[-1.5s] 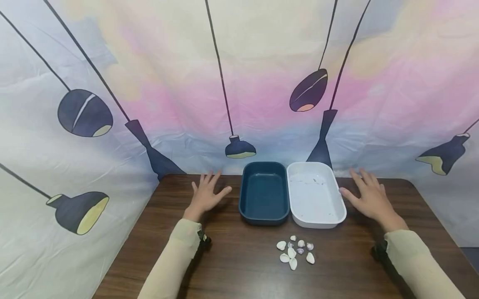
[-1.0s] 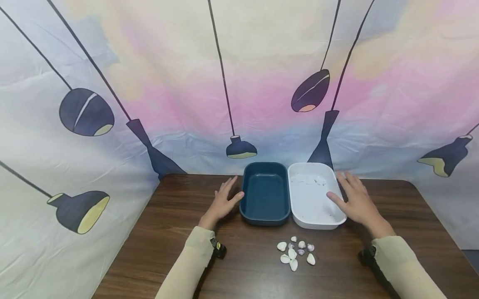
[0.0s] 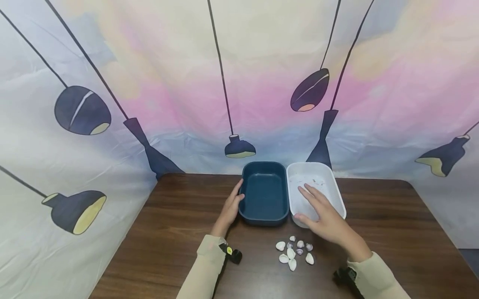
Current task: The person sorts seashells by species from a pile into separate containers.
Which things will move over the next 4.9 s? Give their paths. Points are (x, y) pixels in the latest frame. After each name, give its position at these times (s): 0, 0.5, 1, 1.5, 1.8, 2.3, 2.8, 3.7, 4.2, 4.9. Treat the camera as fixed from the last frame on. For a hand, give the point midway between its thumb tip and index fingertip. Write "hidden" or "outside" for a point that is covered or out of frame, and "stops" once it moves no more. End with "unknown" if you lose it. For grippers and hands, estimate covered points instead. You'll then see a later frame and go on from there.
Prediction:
white seashell: (281, 246) (281, 246) (281, 246) (280, 246) (279, 245) (277, 240) (271, 225) (263, 200) (261, 200) hidden
right hand: (292, 203) (273, 225) (266, 241) (271, 250) (271, 249) (267, 245) (260, 230) (254, 203) (252, 204) (249, 203)

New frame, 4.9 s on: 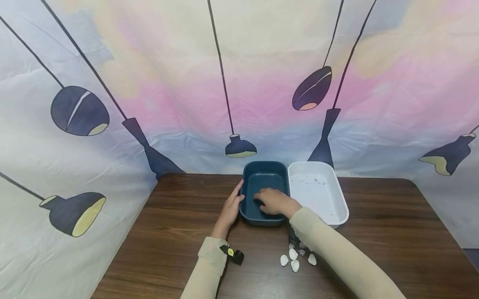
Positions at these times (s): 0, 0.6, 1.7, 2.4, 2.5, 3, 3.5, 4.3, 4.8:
white seashell: (284, 260) (284, 260) (284, 260) (284, 260) (284, 260) (284, 263) (283, 263) (282, 254) (281, 236)
right hand: (250, 203) (250, 200) (263, 229) (274, 265) (274, 267) (276, 270) (275, 268) (277, 259) (276, 242)

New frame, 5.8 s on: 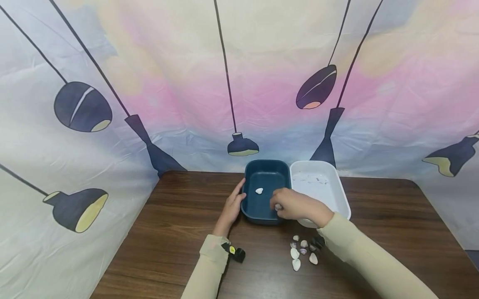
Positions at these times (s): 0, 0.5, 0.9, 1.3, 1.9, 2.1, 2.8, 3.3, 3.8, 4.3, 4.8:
white seashell: (278, 207) (275, 201) (272, 199) (268, 194) stops
white seashell: (296, 264) (296, 264) (296, 264) (296, 264) (296, 264) (296, 264) (296, 264) (296, 264) (296, 264) (296, 269) (294, 274)
right hand: (270, 212) (266, 205) (263, 200) (258, 194) (259, 196) (260, 200) (269, 224) (280, 243) (287, 269) (287, 277) (286, 279)

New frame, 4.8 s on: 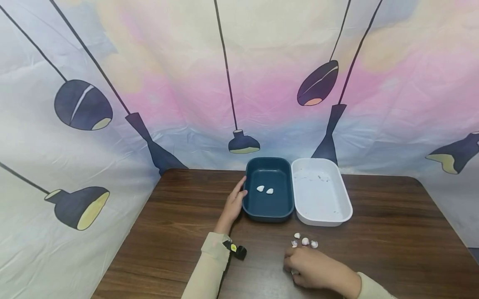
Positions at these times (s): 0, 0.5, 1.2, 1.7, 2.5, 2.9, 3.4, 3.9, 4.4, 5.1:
white seashell: (295, 272) (291, 264) (289, 243) (286, 224) (281, 204) (278, 204) hidden hidden hidden (279, 191)
right hand: (287, 277) (284, 271) (281, 249) (278, 231) (270, 210) (267, 208) (267, 208) (269, 206) (268, 205) (279, 206)

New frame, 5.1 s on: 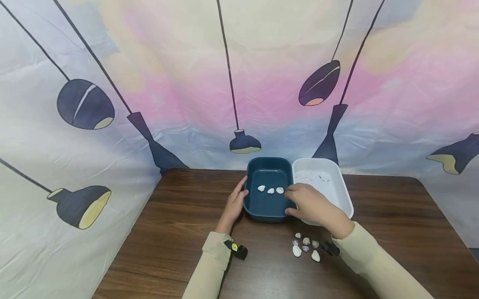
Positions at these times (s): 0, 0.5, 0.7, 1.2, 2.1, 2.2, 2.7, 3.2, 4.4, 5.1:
right hand: (280, 206) (285, 224) (288, 232) (298, 249) (310, 265) (310, 265) (306, 265) (304, 267) (280, 223) (266, 214)

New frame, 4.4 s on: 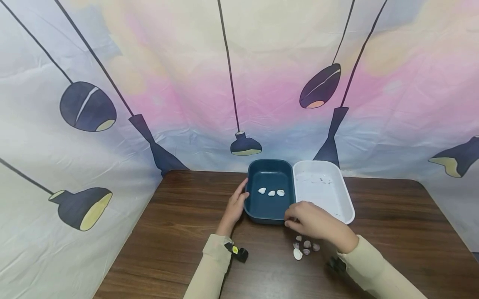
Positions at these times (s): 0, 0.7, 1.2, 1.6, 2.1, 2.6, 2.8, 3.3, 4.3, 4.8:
white seashell: (298, 254) (298, 254) (298, 254) (298, 254) (298, 254) (298, 254) (298, 254) (298, 254) (297, 253) (293, 243)
right hand: (281, 226) (267, 216) (264, 217) (261, 213) (262, 209) (279, 218) (283, 229) (293, 254) (291, 256) (288, 247)

